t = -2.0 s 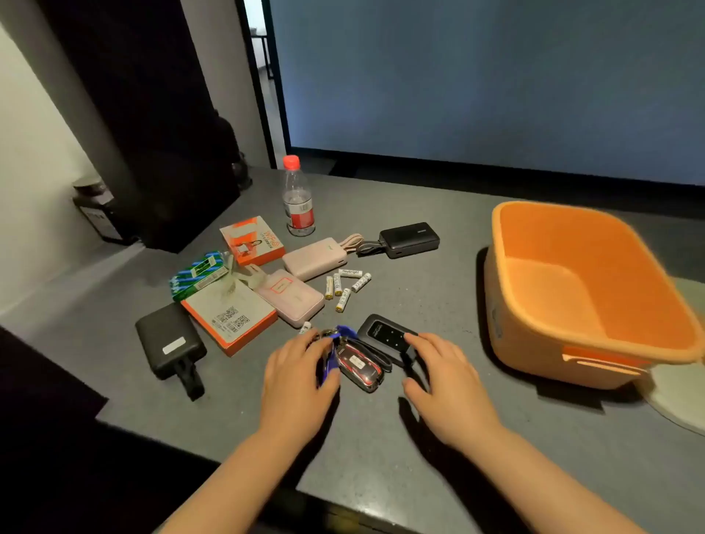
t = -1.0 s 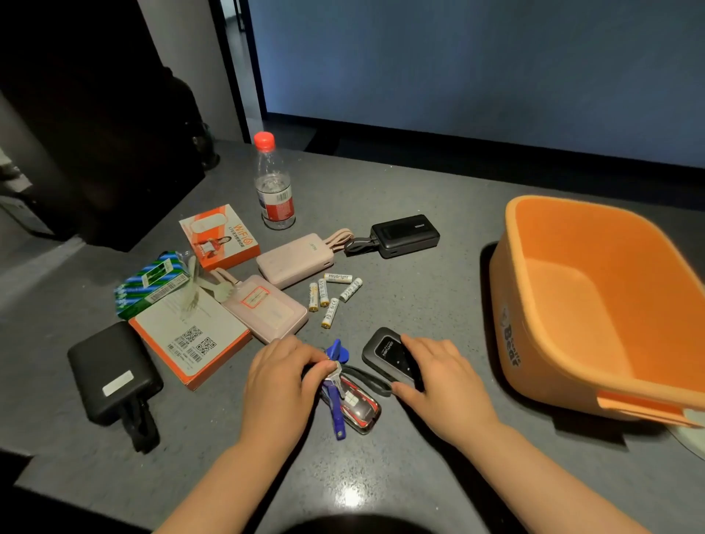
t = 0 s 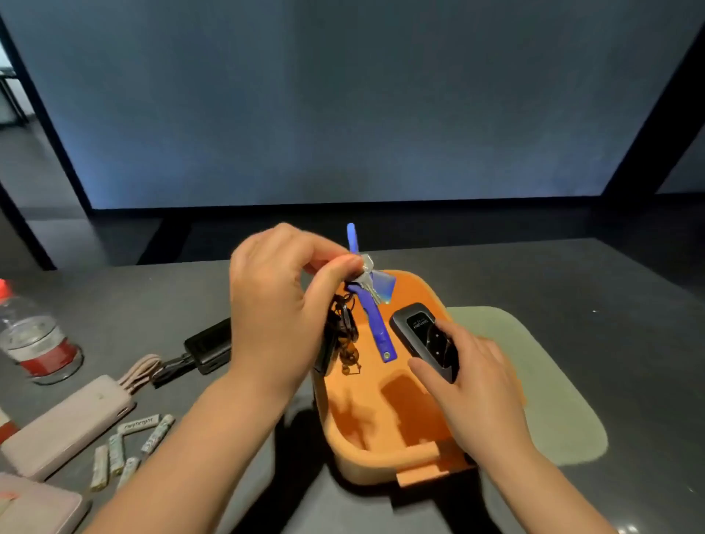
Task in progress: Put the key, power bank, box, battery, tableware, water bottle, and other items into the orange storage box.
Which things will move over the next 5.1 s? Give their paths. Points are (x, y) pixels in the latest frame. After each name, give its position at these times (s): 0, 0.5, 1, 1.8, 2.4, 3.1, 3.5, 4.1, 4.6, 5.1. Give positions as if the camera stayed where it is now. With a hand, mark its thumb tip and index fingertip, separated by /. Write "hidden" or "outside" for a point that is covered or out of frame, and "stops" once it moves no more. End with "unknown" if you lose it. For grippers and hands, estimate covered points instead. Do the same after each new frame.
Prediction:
bunch of keys with car fob and blue tags: (357, 308) (360, 345) (345, 350) (344, 371) stops
black pocket WiFi device: (425, 339) (411, 318) (386, 330) (391, 342) (402, 374) stops
small black power bank with cable loop: (211, 345) (211, 345) (211, 345) (211, 345) (211, 345) (208, 347) (212, 354) (230, 289) (400, 417) (369, 462)
pale pink power bank with small white label: (66, 426) (66, 426) (66, 426) (66, 426) (66, 426) (89, 409) (95, 407) (107, 328) (247, 376) (275, 377)
left hand: (350, 252)/(347, 264) (378, 307)/(367, 312) (359, 313)/(355, 317) (322, 330)/(328, 303) (230, 402)/(233, 375) (114, 411)/(94, 375) (127, 410)/(96, 374) (152, 333)/(118, 303) (293, 387)/(262, 349) (327, 394)/(293, 344)
right hand: (409, 359)/(431, 315) (399, 330)/(419, 302) (382, 343)/(395, 317) (385, 353)/(395, 327) (289, 344)/(288, 318) (236, 354)/(201, 329) (226, 373)/(219, 340) (214, 313)/(247, 266) (372, 435)/(410, 387) (336, 480)/(376, 418)

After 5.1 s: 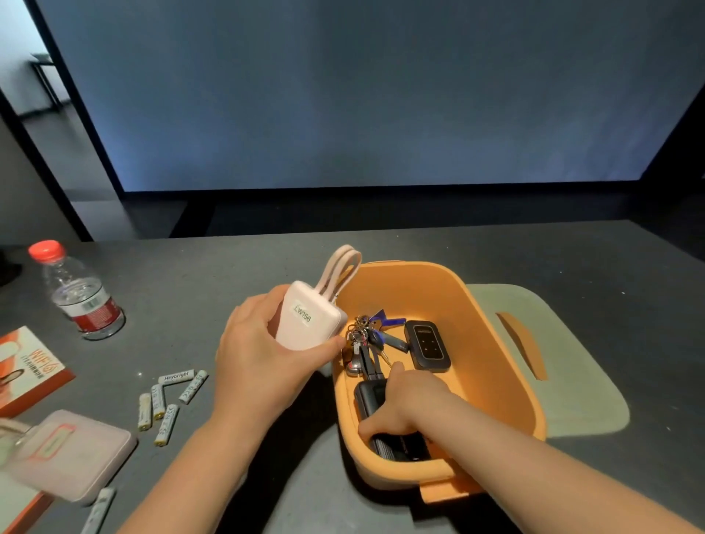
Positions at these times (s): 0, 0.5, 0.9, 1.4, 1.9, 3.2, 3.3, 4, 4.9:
pale pink power bank with small white label: (304, 325) (340, 313) (377, 314) (388, 327) (405, 372) (382, 413) (377, 406) stops
orange and white WiFi box: outside outside outside outside outside outside outside outside (5, 501)
left hand: (352, 344)/(321, 298) (388, 322)/(353, 279) (408, 285)/(383, 275) (385, 325)/(369, 306) (354, 344)/(340, 310) (344, 360)/(324, 326) (307, 364)/(296, 337) outside (38, 497)/outside
right hand: (356, 432)/(395, 382) (401, 313)/(382, 324) (372, 338)/(381, 290) (360, 372)/(387, 305) (382, 386)/(419, 349) (383, 370)/(395, 368) (373, 339)/(373, 325) (65, 482)/(61, 442) (56, 489)/(93, 421)

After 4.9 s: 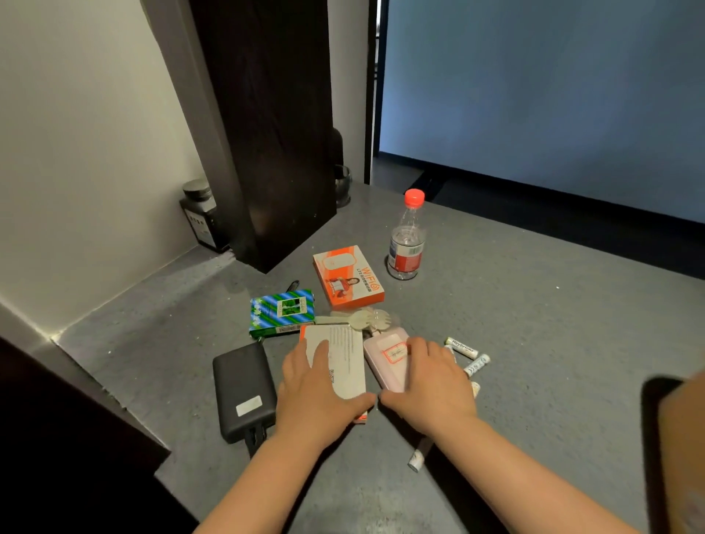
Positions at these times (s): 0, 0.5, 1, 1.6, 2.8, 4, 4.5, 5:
pink power bank with red-bordered sticker: (397, 361) (448, 374) outside outside outside stops
orange and white WiFi box: (335, 369) (356, 384) (669, 423) outside outside outside outside outside
left hand: (373, 389)/(325, 331) (385, 408)/(344, 339) (642, 479)/(599, 342) outside/(703, 374) outside outside outside outside
right hand: (379, 389)/(405, 350) (432, 404)/(471, 333) outside outside outside outside outside outside

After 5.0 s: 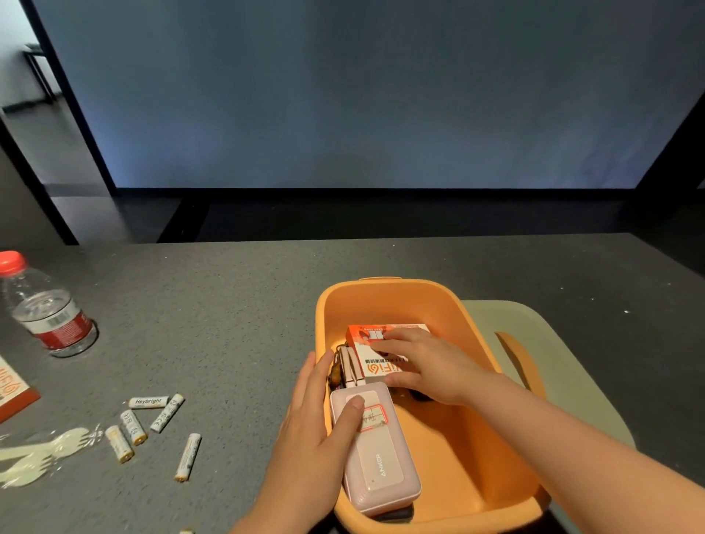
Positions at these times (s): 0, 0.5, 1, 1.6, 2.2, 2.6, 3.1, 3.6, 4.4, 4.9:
white AA battery: (188, 457) (188, 457) (185, 459) (181, 462) (163, 527) outside outside outside outside outside
pair of white AA batteries: (157, 407) (157, 407) (157, 407) (157, 407) (157, 407) (157, 407) (154, 410) (161, 437) (153, 440) (162, 452)
left hand: (359, 396)/(331, 342) (360, 393)/(336, 344) (216, 445)/(209, 414) outside/(179, 503) outside/(161, 481) outside/(171, 474) outside/(149, 495) outside/(150, 495) outside/(126, 488) outside/(137, 489)
right hand: (378, 375)/(369, 336) (368, 369)/(363, 333) (231, 418)/(212, 382) (175, 482)/(177, 429) outside/(151, 483) (183, 483)/(163, 439) (140, 445)/(141, 383) (154, 459)/(136, 417) (140, 485)/(131, 422) (145, 497)/(147, 432)

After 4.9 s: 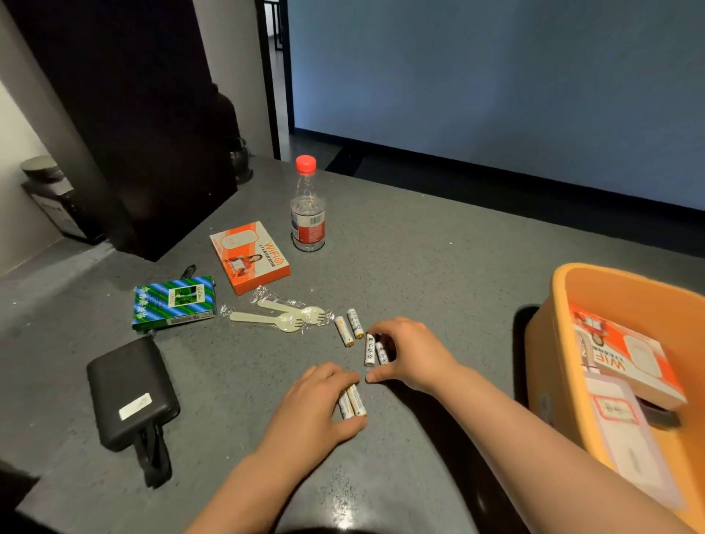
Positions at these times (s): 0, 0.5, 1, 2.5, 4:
white AA battery: (345, 404) (338, 420) (351, 409) (696, 396) hidden
white AA battery: (356, 400) (349, 416) (363, 405) outside hidden
pair of white AA batteries: (376, 351) (372, 355) (398, 353) outside hidden
left hand: (371, 415)/(368, 370) (366, 433)/(361, 384) (378, 426)/(370, 380) outside (307, 395)/(312, 380)
right hand: (364, 379)/(365, 331) (356, 386)/(365, 335) (376, 371)/(398, 335) outside (376, 405)/(367, 386)

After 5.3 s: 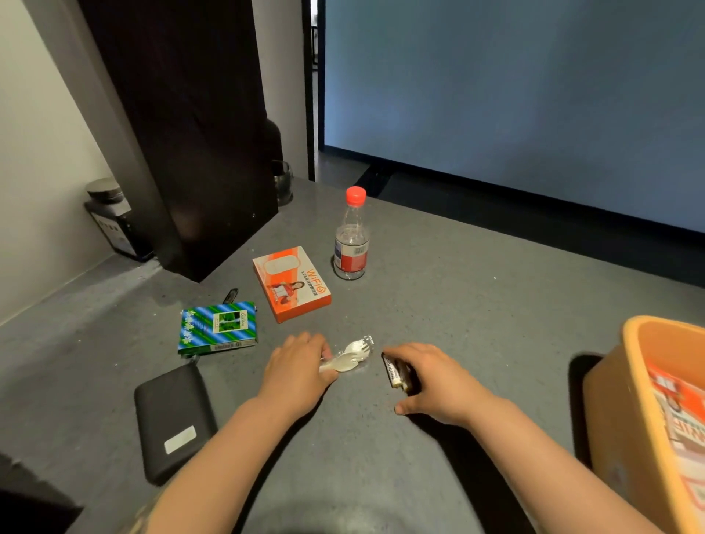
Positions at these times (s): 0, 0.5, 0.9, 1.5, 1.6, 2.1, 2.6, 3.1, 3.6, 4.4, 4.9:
pair of white AA batteries: (395, 371) (396, 373) (423, 361) outside outside outside outside outside hidden hidden hidden
plastic-wrapped pale green sporks: (344, 358) (345, 373) (362, 351) (701, 407) outside outside outside outside outside hidden hidden
left hand: (339, 364)/(332, 354) (342, 383)/(336, 372) (361, 362)/(357, 355) (702, 431)/(698, 421) outside outside outside outside (665, 373)/(657, 353) (210, 456)/(198, 428) (222, 402)/(175, 363)
right hand: (391, 409)/(382, 349) (386, 399)/(385, 355) (406, 388)/(416, 343) outside outside outside outside outside outside (282, 494)/(269, 462) (277, 322)/(285, 288)

